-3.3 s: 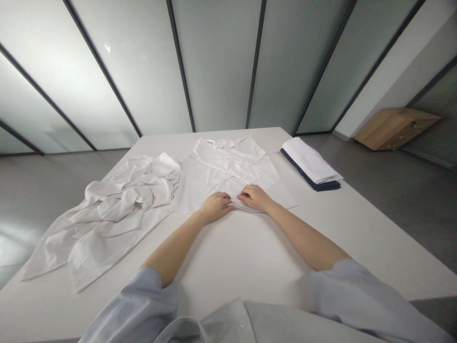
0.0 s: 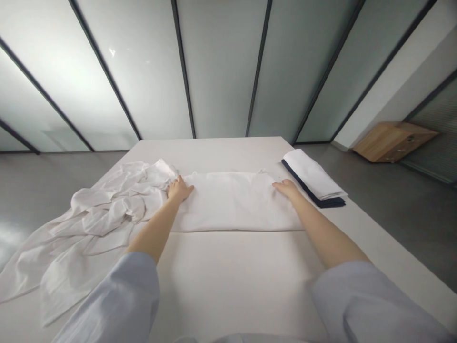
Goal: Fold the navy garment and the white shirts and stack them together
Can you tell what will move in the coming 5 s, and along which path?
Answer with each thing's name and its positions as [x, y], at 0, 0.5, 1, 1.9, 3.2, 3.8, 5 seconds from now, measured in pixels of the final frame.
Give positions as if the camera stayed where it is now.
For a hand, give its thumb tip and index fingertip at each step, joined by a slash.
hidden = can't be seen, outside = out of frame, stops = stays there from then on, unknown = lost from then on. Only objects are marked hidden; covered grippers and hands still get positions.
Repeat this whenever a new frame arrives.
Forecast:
white shirt: [232, 200] [231, 200] [230, 195] [226, 194] [231, 178] [230, 179] [231, 190]
left hand: [191, 187]/[180, 179] [189, 181]/[189, 181] [177, 169]/[177, 170] [183, 177]/[181, 173] [228, 187]/[225, 182] [221, 190]/[212, 182] [218, 204]/[215, 191]
right hand: [273, 184]/[279, 184] [277, 180]/[275, 180] [282, 169]/[277, 168] [267, 178]/[269, 174] [231, 185]/[231, 186] [237, 189]/[239, 183] [231, 193]/[233, 183]

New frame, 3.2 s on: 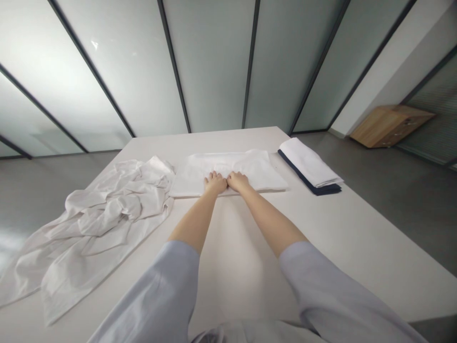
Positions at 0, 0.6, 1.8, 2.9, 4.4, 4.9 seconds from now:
white shirt: [227, 171] [226, 173] [228, 184] [228, 188] [229, 198] [229, 199]
left hand: [225, 180]/[222, 176] [218, 184]/[209, 177] [215, 199]/[212, 185] [217, 186]/[211, 177] [205, 180]/[193, 172] [208, 188]/[206, 177]
right hand: [228, 179]/[228, 179] [234, 182]/[236, 176] [228, 186]/[229, 177] [236, 188]/[235, 181] [254, 182]/[248, 173] [255, 185]/[248, 175]

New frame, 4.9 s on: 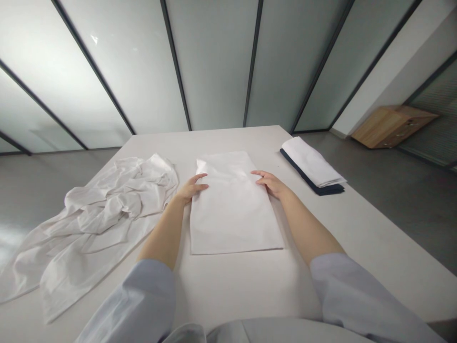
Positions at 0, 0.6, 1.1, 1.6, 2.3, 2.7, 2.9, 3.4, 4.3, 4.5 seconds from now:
white shirt: [230, 197] [229, 196] [228, 197] [230, 197] [224, 140] [225, 175] [225, 176] [225, 179] stops
left hand: [209, 186]/[207, 175] [208, 187]/[206, 179] [209, 189]/[208, 180] [206, 187]/[206, 179] [197, 162]/[202, 154] [193, 193]/[200, 185] [196, 195]/[202, 188] [201, 194]/[201, 186] [199, 185]/[199, 184] [197, 182]/[199, 182]
right hand: [257, 184]/[250, 174] [257, 186]/[251, 175] [255, 188]/[247, 176] [257, 186]/[252, 179] [257, 163]/[250, 152] [255, 190]/[248, 183] [255, 191]/[249, 186] [252, 193]/[249, 187] [253, 183]/[250, 182] [253, 179]/[251, 181]

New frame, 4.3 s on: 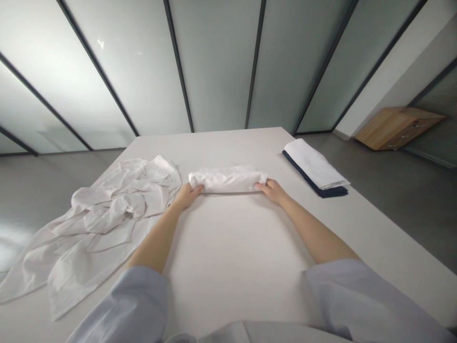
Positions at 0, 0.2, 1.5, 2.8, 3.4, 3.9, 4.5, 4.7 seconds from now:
white shirt: [228, 180] [227, 183] [229, 189] [232, 192] [234, 195] [279, 188] [309, 161] [314, 150]
left hand: [202, 187]/[201, 185] [200, 184]/[201, 183] [229, 182]/[226, 179] [197, 187]/[195, 181] [197, 186]/[196, 182] [198, 189]/[198, 184] [199, 194]/[197, 188] [199, 195]/[197, 189]
right hand: [255, 184]/[253, 184] [255, 181]/[253, 183] [233, 182]/[231, 179] [237, 190]/[243, 185] [237, 194]/[239, 190] [283, 183]/[282, 181] [315, 147]/[321, 152] [323, 136]/[327, 143]

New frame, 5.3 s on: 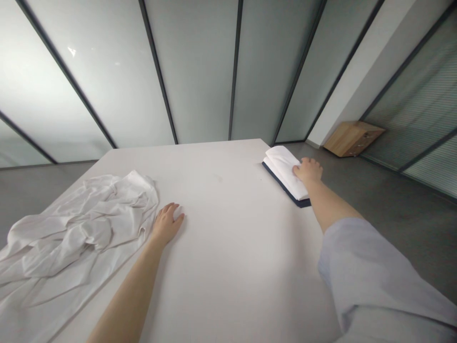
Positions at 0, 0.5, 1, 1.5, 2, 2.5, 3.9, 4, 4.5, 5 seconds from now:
white shirt: [288, 169] [291, 172] [296, 174] stops
white shirt: [93, 220] [93, 220] [93, 220] [93, 220] [93, 220] [93, 220] [93, 220] [93, 220] [93, 220] [103, 219]
left hand: [180, 215]/[179, 206] [182, 215]/[181, 206] [182, 214]/[181, 205] [184, 214]/[182, 206] [182, 214]/[182, 207] [182, 214]/[182, 207] [182, 215]/[183, 207] [183, 215]/[182, 207] [183, 213]/[178, 197] [128, 211]/[112, 204]
right hand: [294, 167]/[301, 162] [291, 192]/[300, 179] [297, 193]/[296, 185] [247, 189]/[245, 180] [232, 204]/[230, 198] stops

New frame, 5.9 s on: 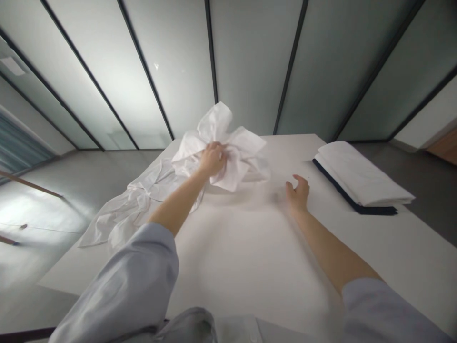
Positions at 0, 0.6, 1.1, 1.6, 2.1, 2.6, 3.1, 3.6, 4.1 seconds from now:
white shirt: [220, 154] [248, 182] [249, 182] [250, 184] [259, 198] [259, 192] [260, 192] [253, 191] [254, 193]
left hand: [224, 156]/[225, 147] [246, 198]/[245, 195] [240, 189]/[239, 187] [250, 198]/[241, 189] [246, 202]/[254, 199] [237, 191]/[243, 185] [249, 201]/[245, 191] [237, 189]/[236, 186] [241, 196]/[241, 194]
right hand: [288, 184]/[291, 177] [275, 193]/[274, 187] [275, 193]/[279, 186] [266, 197]/[272, 199] [264, 200]/[257, 194] [267, 194]/[270, 185] [264, 196]/[269, 188] [270, 188]/[269, 183] [277, 192]/[275, 186]

